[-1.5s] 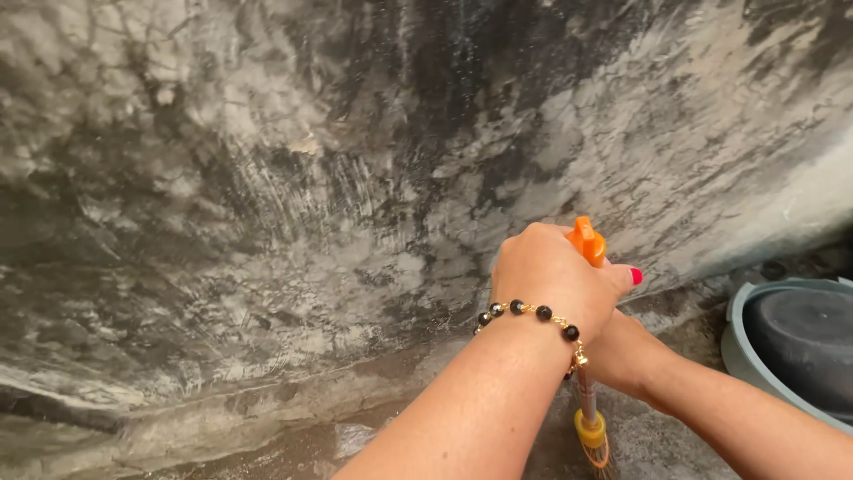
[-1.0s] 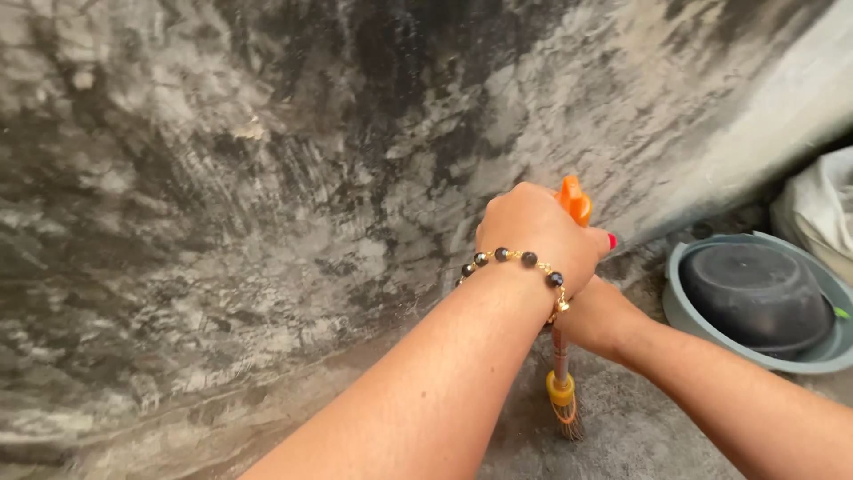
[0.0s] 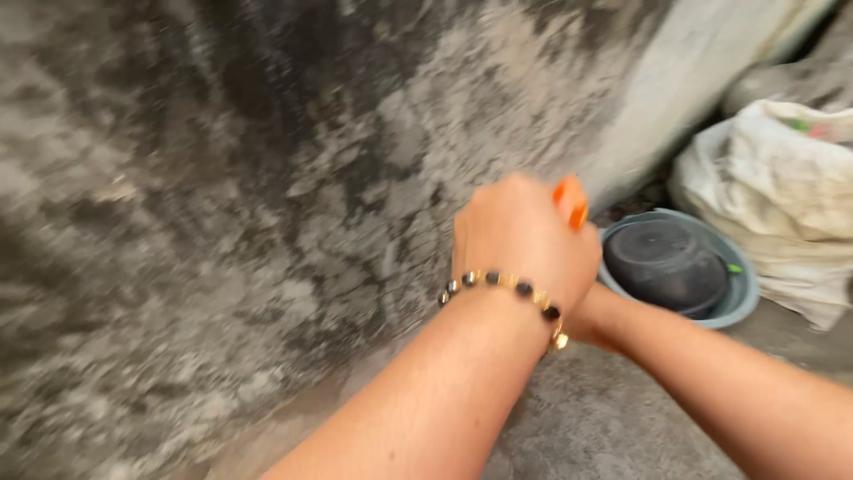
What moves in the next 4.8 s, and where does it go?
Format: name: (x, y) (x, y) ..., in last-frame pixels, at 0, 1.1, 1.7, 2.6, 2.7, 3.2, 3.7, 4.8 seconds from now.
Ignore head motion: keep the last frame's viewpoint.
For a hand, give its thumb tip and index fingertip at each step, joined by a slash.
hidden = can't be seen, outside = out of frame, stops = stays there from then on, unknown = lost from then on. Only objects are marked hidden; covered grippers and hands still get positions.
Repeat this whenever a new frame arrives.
stick broom with orange handle tip and yellow collar: (570, 207) (605, 169) (636, 153) (625, 165) (594, 177) (589, 223) (554, 276) (529, 266)
left hand: (569, 229)/(550, 234) (632, 178)/(615, 190) (646, 174)/(623, 180) (638, 186)/(615, 194) (626, 189)/(605, 194) (599, 216)/(579, 241) (591, 253)/(575, 267) (550, 268)/(520, 290)
right hand: (514, 290)/(507, 274) (561, 307)/(556, 286) (560, 282)/(559, 265) (524, 289)/(506, 269) (521, 280)/(514, 268) (507, 355)/(501, 331) (556, 314)/(554, 299) (481, 376)/(475, 341)

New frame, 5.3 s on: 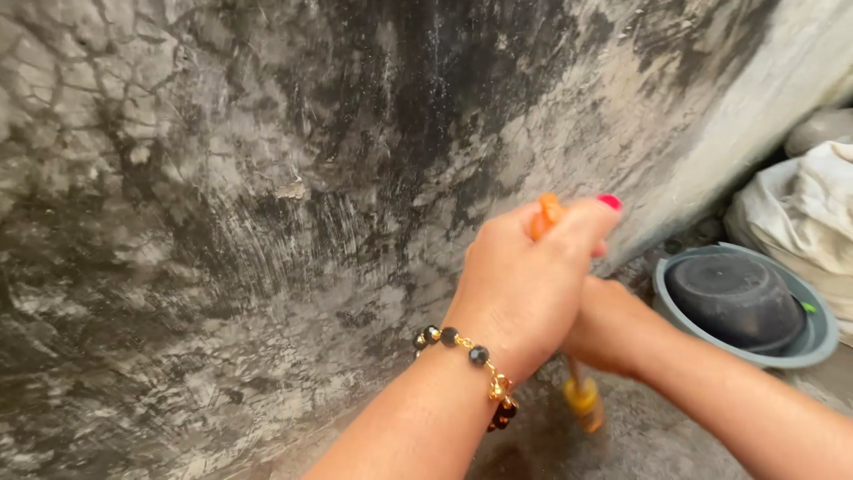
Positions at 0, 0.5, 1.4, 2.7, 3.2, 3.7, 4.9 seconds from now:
stick broom with orange handle tip and yellow collar: (573, 363) (519, 445) outside outside outside outside outside
left hand: (605, 207)/(590, 253) (494, 315)/(487, 354) (441, 326)/(428, 368) (486, 370)/(482, 403) (461, 295)/(466, 316) (426, 356)/(421, 392) (426, 368)/(418, 395)
right hand: (536, 323)/(545, 317) (485, 398)/(496, 364) (422, 430)/(432, 378) (458, 431)/(475, 405) (418, 396)/(423, 364) (406, 459)/(412, 424) (421, 457)/(423, 409)

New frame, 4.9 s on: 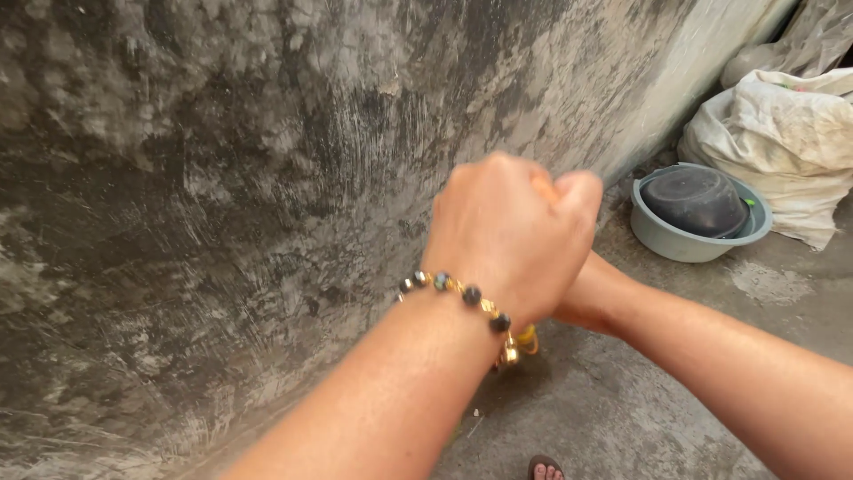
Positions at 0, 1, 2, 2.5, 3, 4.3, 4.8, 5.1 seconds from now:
stick broom with orange handle tip and yellow collar: (526, 337) (609, 349) (541, 291) (486, 379) (492, 294) (526, 224) (510, 282) (522, 216)
left hand: (576, 183)/(546, 228) (543, 219)/(558, 254) (549, 258)/(553, 304) (545, 153)/(526, 230) (537, 274)/(516, 320) (557, 239)/(542, 256) (543, 293)/(528, 310) (549, 243)/(533, 264)
right hand: (495, 334)/(487, 301) (531, 295)/(548, 283) (518, 368)/(514, 322) (480, 278)/(482, 271) (490, 360)/(488, 335) (481, 310)/(477, 296) (493, 347)/(497, 332) (459, 315)/(453, 303)

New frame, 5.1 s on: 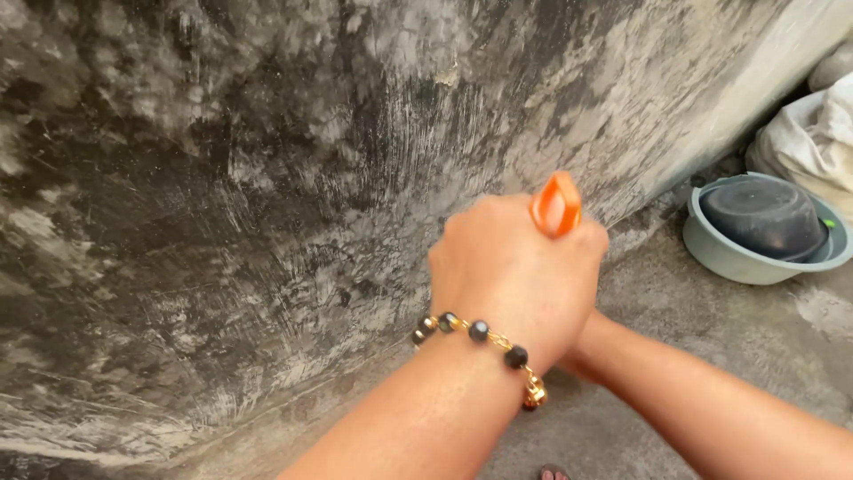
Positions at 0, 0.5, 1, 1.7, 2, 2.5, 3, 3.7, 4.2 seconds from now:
stick broom with orange handle tip and yellow collar: (557, 209) (550, 287) (539, 359) (483, 355) (570, 357) (526, 343) (513, 401) (553, 372) (481, 375)
left hand: (589, 237)/(567, 259) (571, 295)/(556, 305) (593, 232)/(567, 251) (560, 190)/(529, 210) (571, 251)/(550, 271) (582, 177)/(550, 200) (556, 272)/(525, 286) (544, 283)/(536, 287) (538, 218)/(517, 230)
right hand: (479, 307)/(473, 295) (518, 352)/(522, 334) (508, 304)/(504, 284) (494, 298)/(494, 277) (528, 309)/(529, 295) (503, 275)/(505, 255) (479, 328)/(476, 304) (510, 313)/(519, 302) (476, 331)/(472, 312)

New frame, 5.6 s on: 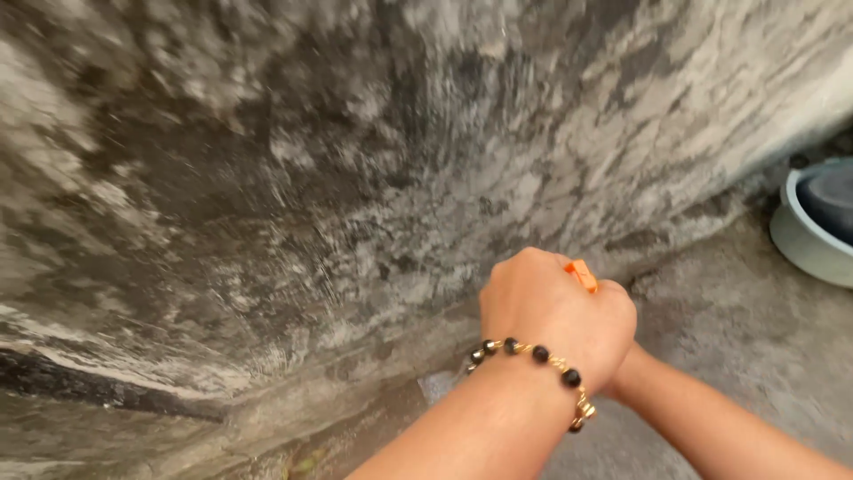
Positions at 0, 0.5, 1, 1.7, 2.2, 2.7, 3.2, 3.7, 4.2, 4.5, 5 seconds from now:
stick broom with orange handle tip and yellow collar: (582, 277) (559, 339) (589, 243) (582, 252) (606, 171) (563, 292) (522, 364) (575, 292) (562, 247) (535, 385) (535, 416)
left hand: (594, 291)/(583, 314) (631, 189)/(593, 220) (608, 275)/(578, 292) (604, 270)/(582, 286) (620, 216)/(576, 235) (589, 317)/(569, 323) (569, 211)/(544, 253) (595, 192)/(579, 233) (582, 266)/(568, 284) (506, 267)/(493, 281) (502, 279)/(477, 307)
right hand: (541, 357)/(539, 323) (516, 299)/(511, 273) (533, 347)/(529, 329) (495, 303)/(492, 270) (482, 334)/(462, 295) (516, 368)/(513, 326) (508, 334)/(514, 319) (556, 301)/(561, 284) (517, 328)/(532, 318) (459, 333)/(478, 332) (463, 345)/(466, 348)

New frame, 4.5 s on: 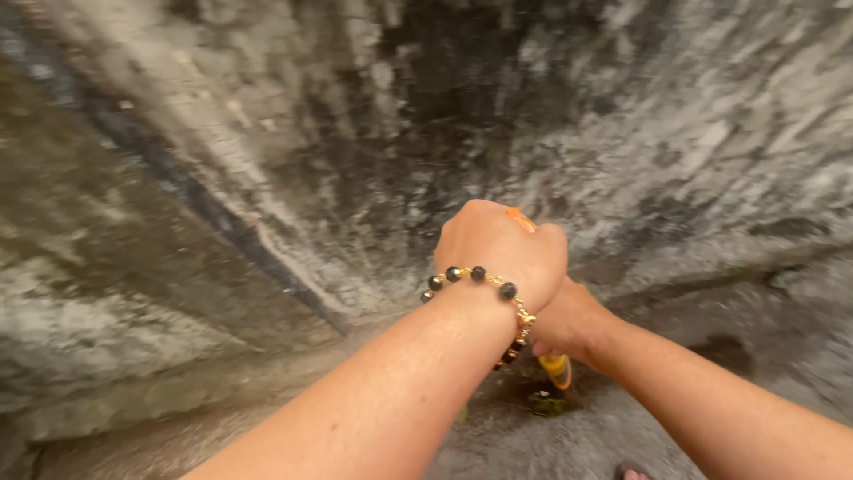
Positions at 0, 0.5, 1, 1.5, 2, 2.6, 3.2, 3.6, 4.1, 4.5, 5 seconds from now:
stick broom with orange handle tip and yellow collar: (554, 364) (549, 392) (595, 289) (770, 364) (697, 301) (597, 383) (471, 427) (548, 269) (636, 239) (617, 239) (547, 377)
left hand: (536, 240)/(524, 254) (527, 247)/(502, 271) (656, 223)/(622, 251) (793, 262)/(778, 265) (748, 305)/(738, 302) (576, 278)/(573, 284) (423, 299)/(422, 319) (571, 161)/(556, 208) (685, 240)/(674, 256) (647, 241)/(638, 253) (486, 263)/(487, 288)
right hand: (491, 307)/(513, 312) (493, 318)/(498, 325) (535, 307)/(553, 319) (695, 309)/(705, 325) (675, 353)/(682, 334) (525, 341)/(531, 328) (415, 372)/(430, 385) (513, 297)/(538, 311) (642, 285)/(661, 283) (598, 298)/(623, 311) (462, 330)/(492, 335)

